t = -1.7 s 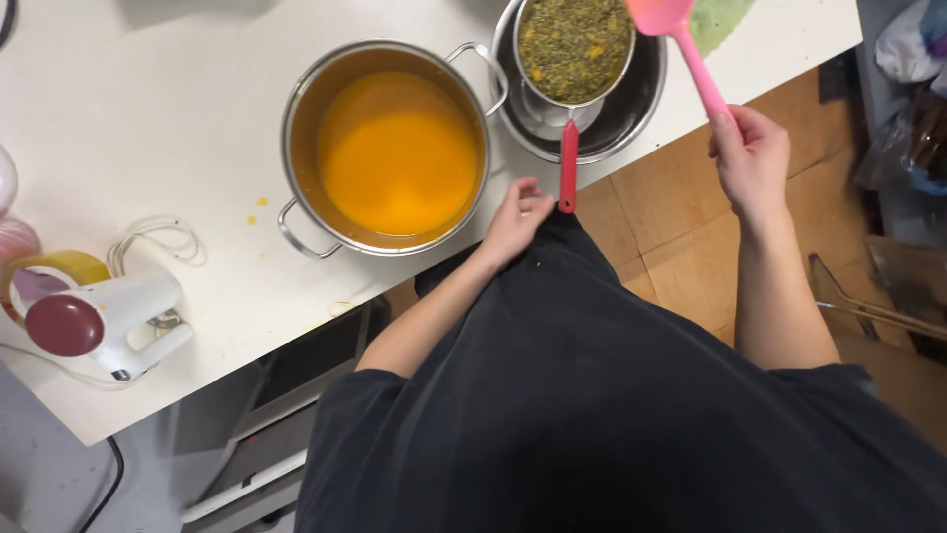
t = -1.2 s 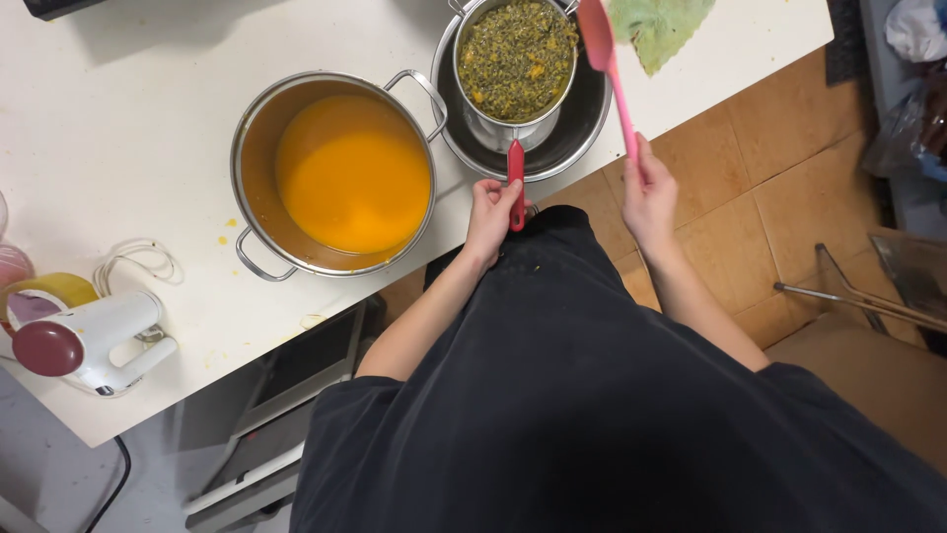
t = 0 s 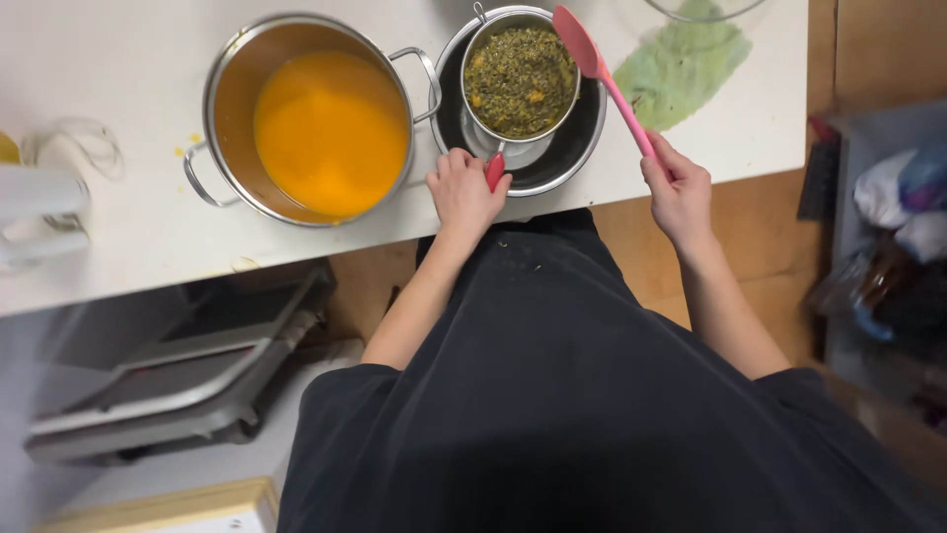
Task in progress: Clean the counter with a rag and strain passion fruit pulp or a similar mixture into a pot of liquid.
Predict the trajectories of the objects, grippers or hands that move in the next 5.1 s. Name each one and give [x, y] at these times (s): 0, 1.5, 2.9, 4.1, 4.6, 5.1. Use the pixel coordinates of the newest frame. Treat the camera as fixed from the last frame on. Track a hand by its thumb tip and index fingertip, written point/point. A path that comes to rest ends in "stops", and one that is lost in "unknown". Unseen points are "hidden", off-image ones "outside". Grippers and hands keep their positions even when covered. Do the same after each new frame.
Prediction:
metal strainer with red handle: [519, 80] [549, 73] [541, 73] [546, 71] [554, 69] [561, 68]
pink silicone spatula: [611, 86] [623, 66] [743, 45] [598, 115] [649, 106] [639, 115]
steel mixing bowl: [518, 102] [518, 102] [518, 102] [538, 120] [584, 109] [597, 116]
left hand: [509, 180]/[484, 172] [513, 181]/[495, 183] [509, 173]/[492, 184] [511, 170]/[497, 176] [518, 168]/[500, 182] [524, 166]/[505, 179]
right hand: [646, 160]/[646, 133] [685, 37]/[669, 32] [778, 67]/[755, 69] [612, 134]/[603, 127] [685, 138]/[662, 118] [687, 101]/[681, 79]

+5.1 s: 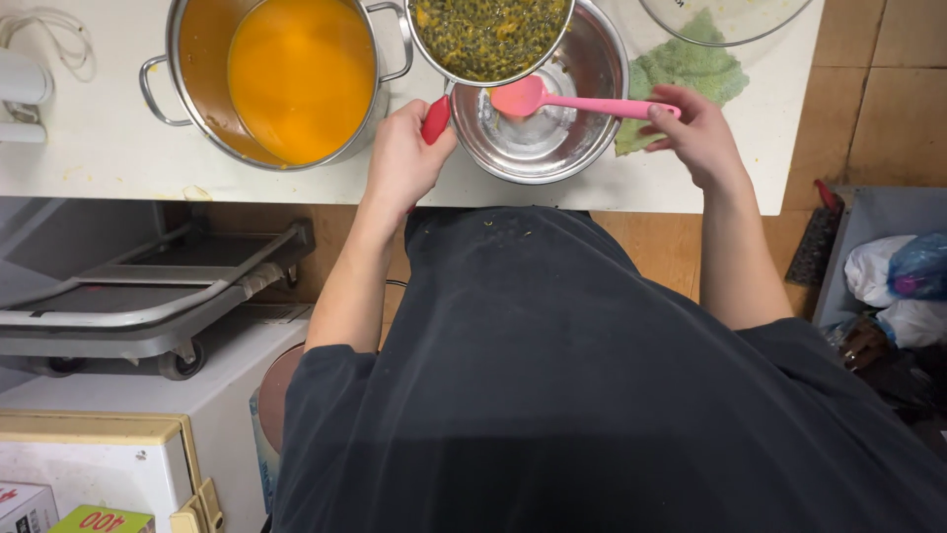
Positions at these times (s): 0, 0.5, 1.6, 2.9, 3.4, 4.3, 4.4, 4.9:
metal strainer with red handle: [490, 18] [498, 12] [509, 15] [527, 26] [528, 27] [531, 26] [532, 30] [540, 50]
pink silicone spatula: [584, 104] [583, 99] [606, 106] [640, 8] [644, 17] [654, 31] [650, 35] [641, 38]
left hand: [450, 127]/[429, 137] [456, 128]/[438, 137] [461, 130]/[440, 140] [471, 135]/[454, 140] [469, 135]/[456, 139] [474, 140]/[458, 142] [475, 142]/[462, 144] [485, 157]/[469, 157]
right hand: [651, 109]/[654, 89] [677, 153]/[760, 84] [619, 113]/[614, 100] outside/[676, 11] outside/[664, 17] [673, 5]/[653, 30] [669, 8]/[649, 29] [652, 11]/[642, 27]

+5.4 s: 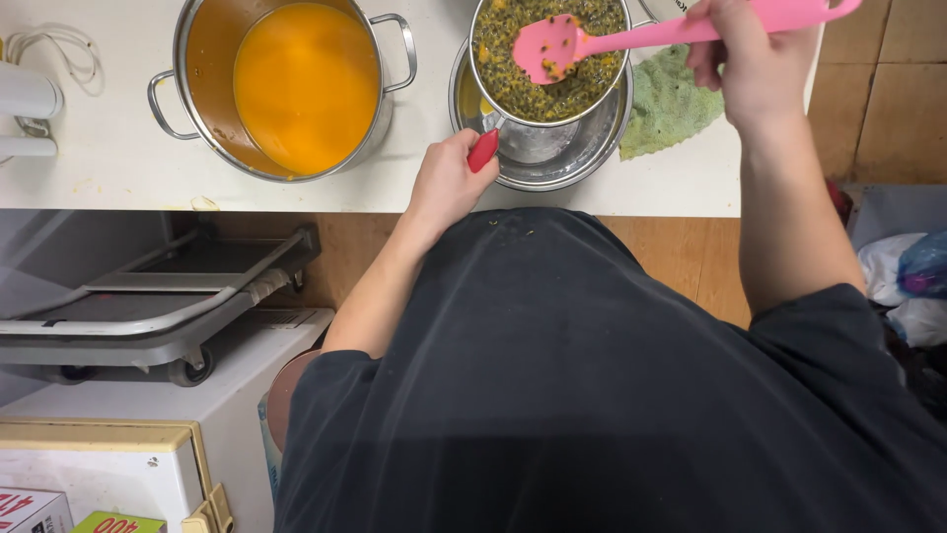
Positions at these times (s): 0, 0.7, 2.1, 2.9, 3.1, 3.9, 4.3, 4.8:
metal strainer with red handle: [549, 49] [551, 48] [558, 50] [543, 71] [541, 73] [553, 76] [542, 84] [535, 91]
pink silicone spatula: [673, 31] [646, 45] [651, 51] [619, 91] [615, 94] [616, 99] [637, 103] [585, 103]
left hand: [494, 161]/[480, 158] [496, 159]/[481, 158] [501, 159]/[487, 154] [516, 173]/[503, 173] [519, 172]/[504, 173] [509, 167]/[497, 158] [501, 171]/[488, 161] [496, 172]/[480, 166]
right hand: outside/[700, 25] [677, 20]/[658, 38] [671, 26]/[657, 47] [640, 78]/[632, 84] [633, 83]/[625, 88] [628, 94]/[622, 97] [665, 101]/[657, 104] [594, 109]/[596, 111]

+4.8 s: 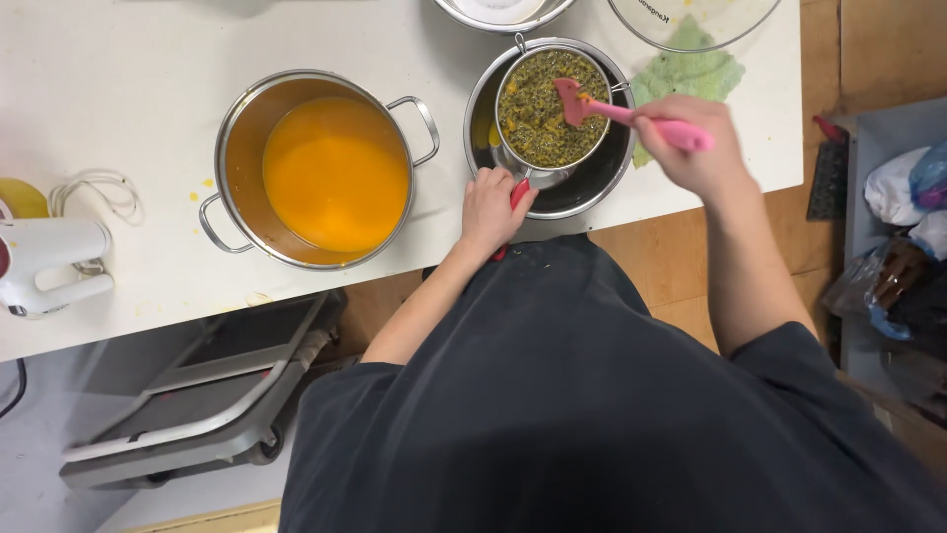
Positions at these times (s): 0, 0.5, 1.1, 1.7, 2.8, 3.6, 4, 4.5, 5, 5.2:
pink silicone spatula: [624, 116] [599, 116] [616, 104] [634, 89] [687, 70] [659, 65] [622, 91] [614, 98] [600, 92] [596, 91]
right hand: [635, 119]/[636, 119] [608, 134]/[607, 132] [631, 120]/[629, 115] [652, 74]/[644, 82] [705, 59]/[704, 68] [674, 65]/[676, 73] [631, 98]/[630, 97] [618, 90]/[613, 95] [601, 80]/[600, 90] [599, 79]/[597, 86]

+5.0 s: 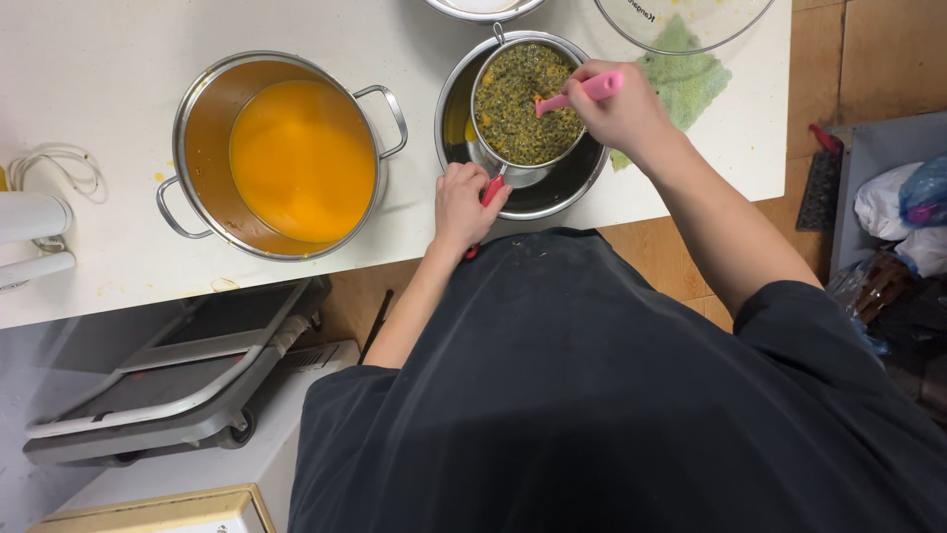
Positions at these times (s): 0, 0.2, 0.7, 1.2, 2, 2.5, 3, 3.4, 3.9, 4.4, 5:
pink silicone spatula: [571, 98] [568, 96] [597, 93] [576, 97] [557, 111] [560, 146] [563, 150] [591, 119] [557, 129] [598, 124] [641, 120]
right hand: [572, 85]/[571, 95] [569, 84]/[569, 91] [606, 91]/[610, 95] [584, 85]/[576, 91] [573, 151]/[563, 123] [591, 185]/[566, 167] [593, 180]/[565, 169] [605, 141]/[600, 127] [572, 172]/[561, 154] [614, 168]/[603, 149] [648, 104]/[636, 113]

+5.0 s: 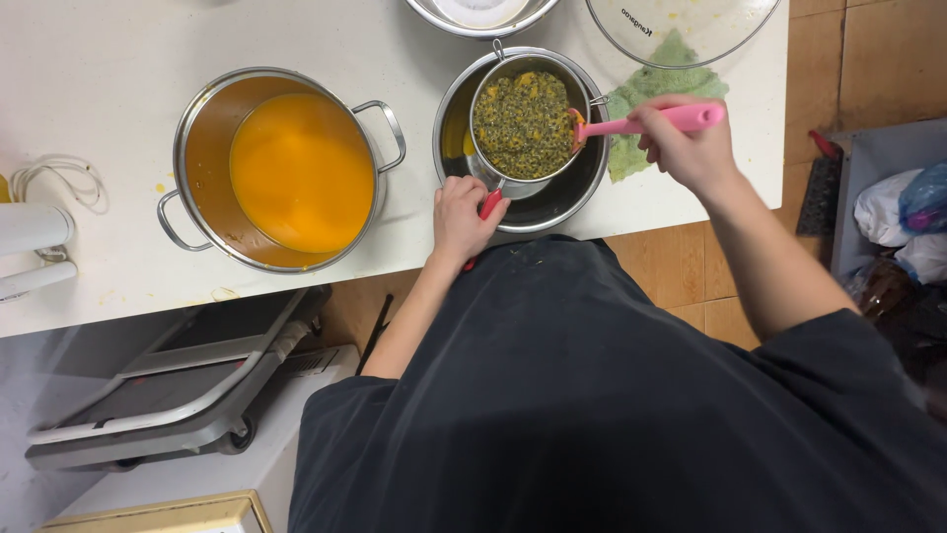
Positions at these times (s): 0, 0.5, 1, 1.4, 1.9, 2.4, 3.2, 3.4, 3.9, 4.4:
pink silicone spatula: [636, 126] [645, 134] [635, 126] [598, 126] [610, 131] [581, 118] [588, 144] [622, 138] [606, 139] [592, 136]
right hand: [642, 111]/[631, 120] [661, 121]/[649, 128] [657, 114]/[642, 120] [607, 115]/[598, 121] [630, 122]/[619, 127] [598, 109]/[590, 116] [595, 152]/[594, 152] [640, 142]/[635, 142] [614, 142]/[611, 143] [599, 136]/[593, 138]

